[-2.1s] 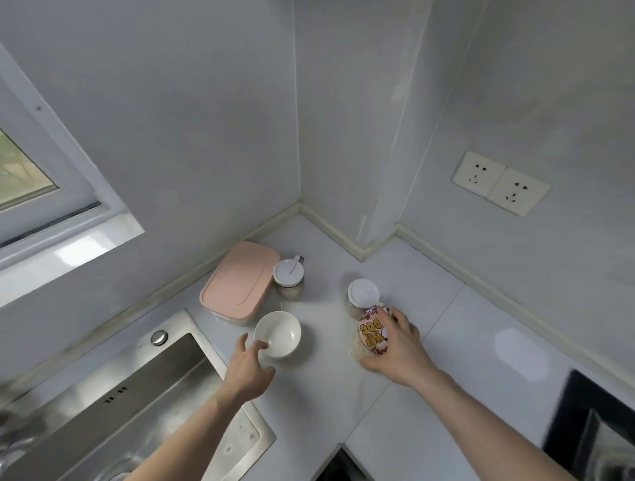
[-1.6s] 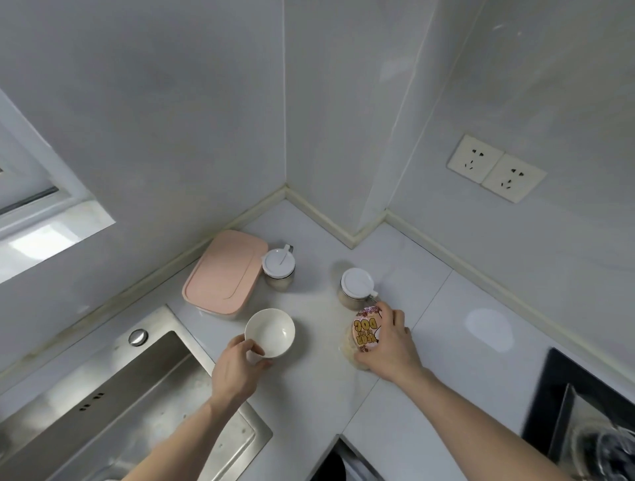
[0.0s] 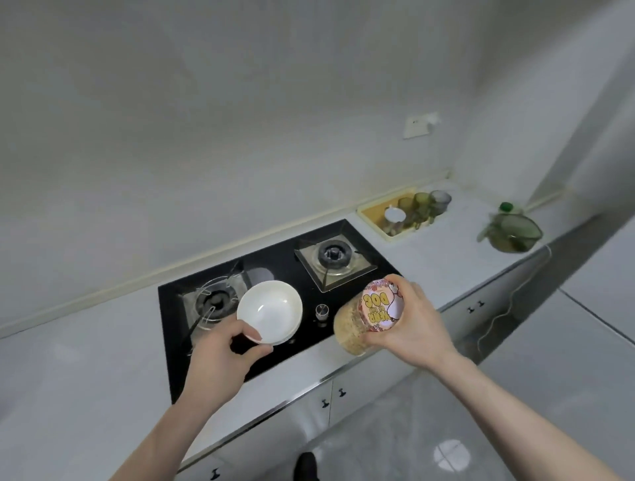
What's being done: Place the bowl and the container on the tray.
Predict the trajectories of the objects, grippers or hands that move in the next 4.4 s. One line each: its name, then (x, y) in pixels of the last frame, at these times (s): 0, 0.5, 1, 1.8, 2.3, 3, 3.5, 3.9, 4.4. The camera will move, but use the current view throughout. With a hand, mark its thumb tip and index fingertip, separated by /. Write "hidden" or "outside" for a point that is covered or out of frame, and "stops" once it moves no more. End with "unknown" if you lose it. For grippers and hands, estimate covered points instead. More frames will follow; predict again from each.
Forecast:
small white bowl: (270, 312) (374, 248) (409, 214) (430, 196) (430, 203) (425, 217) (420, 222) (416, 225) (424, 210)
oat jar with cartoon lid: (368, 315) (461, 253) (481, 208) (480, 183) (484, 188) (492, 186) (497, 180) (497, 180) hidden
left hand: (270, 351)/(257, 344) (369, 282)/(362, 274) (403, 243)/(396, 235) (427, 229)/(420, 221) (428, 237)/(421, 229) (421, 248)/(415, 245) (417, 252)/(410, 250) (411, 253)/(405, 250) (384, 258)/(380, 249)
right hand: (363, 339)/(380, 280) (454, 272)/(469, 234) (476, 224)/(488, 197) (471, 196)/(477, 179) (474, 199)/(484, 182) (482, 194)/(497, 181) (450, 207)/(443, 199) (436, 223)/(427, 216) (398, 233)/(390, 218)

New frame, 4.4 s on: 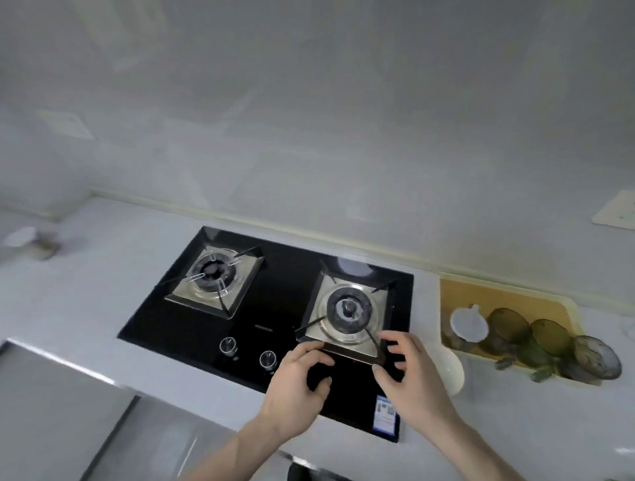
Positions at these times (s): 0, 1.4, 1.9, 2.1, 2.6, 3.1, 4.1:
left hand: (328, 379)/(334, 363) outside outside outside outside outside outside
right hand: (375, 366)/(377, 338) outside outside outside outside outside/(6, 241) (8, 259)/(2, 260)

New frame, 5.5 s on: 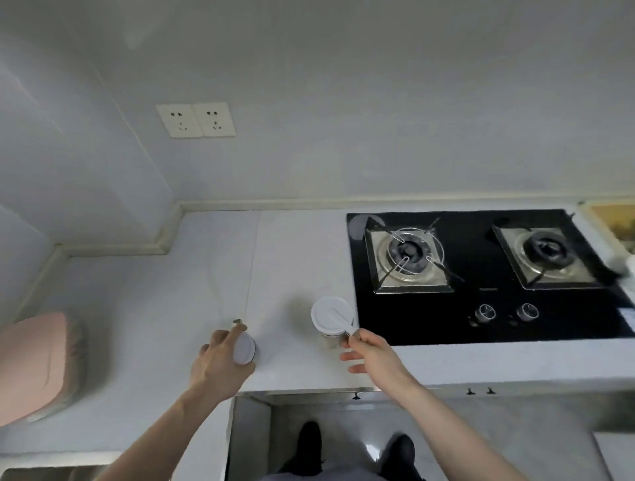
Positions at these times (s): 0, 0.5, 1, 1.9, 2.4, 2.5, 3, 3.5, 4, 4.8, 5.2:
glass seasoning jar with white lid: (244, 349) (420, 318) outside outside outside outside outside outside outside stops
glass seasoning jar with white lid: (332, 321) (518, 321) outside outside outside outside outside outside outside outside outside
left hand: (257, 355)/(245, 325) (436, 333)/(428, 279) outside outside outside outside outside outside/(630, 192) outside outside outside
right hand: (350, 340)/(348, 350) (536, 348)/(534, 363) outside outside outside outside outside outside outside outside outside

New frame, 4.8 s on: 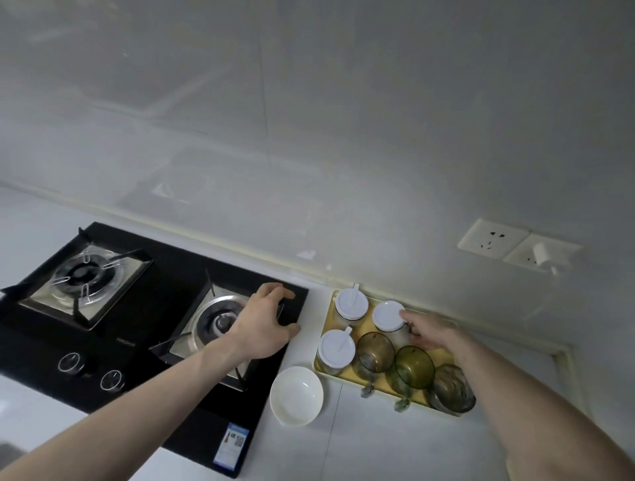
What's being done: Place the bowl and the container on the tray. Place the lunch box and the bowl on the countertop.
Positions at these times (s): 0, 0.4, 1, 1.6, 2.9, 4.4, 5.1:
glass seasoning jar with white lid: (391, 321) (405, 326) (397, 320) stops
left hand: (297, 326)/(291, 295) (309, 324)/(302, 292) (298, 337)/(291, 304) (214, 435)/(219, 394) outside outside outside
right hand: (398, 311)/(405, 325) (417, 313)/(418, 317) (415, 323)/(402, 300) (292, 383)/(273, 361) outside outside outside

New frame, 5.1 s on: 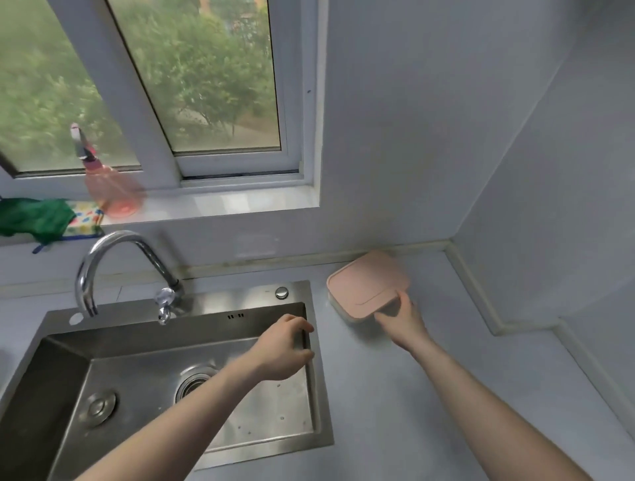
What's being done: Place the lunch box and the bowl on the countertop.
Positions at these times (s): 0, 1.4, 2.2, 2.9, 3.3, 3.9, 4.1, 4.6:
lunch box with pink lid: (368, 286) (379, 358) outside hidden hidden hidden hidden hidden
left hand: (310, 349)/(312, 328) (346, 338)/(339, 328) outside unknown
right hand: (375, 317)/(397, 294) (402, 411)/(417, 413) unknown

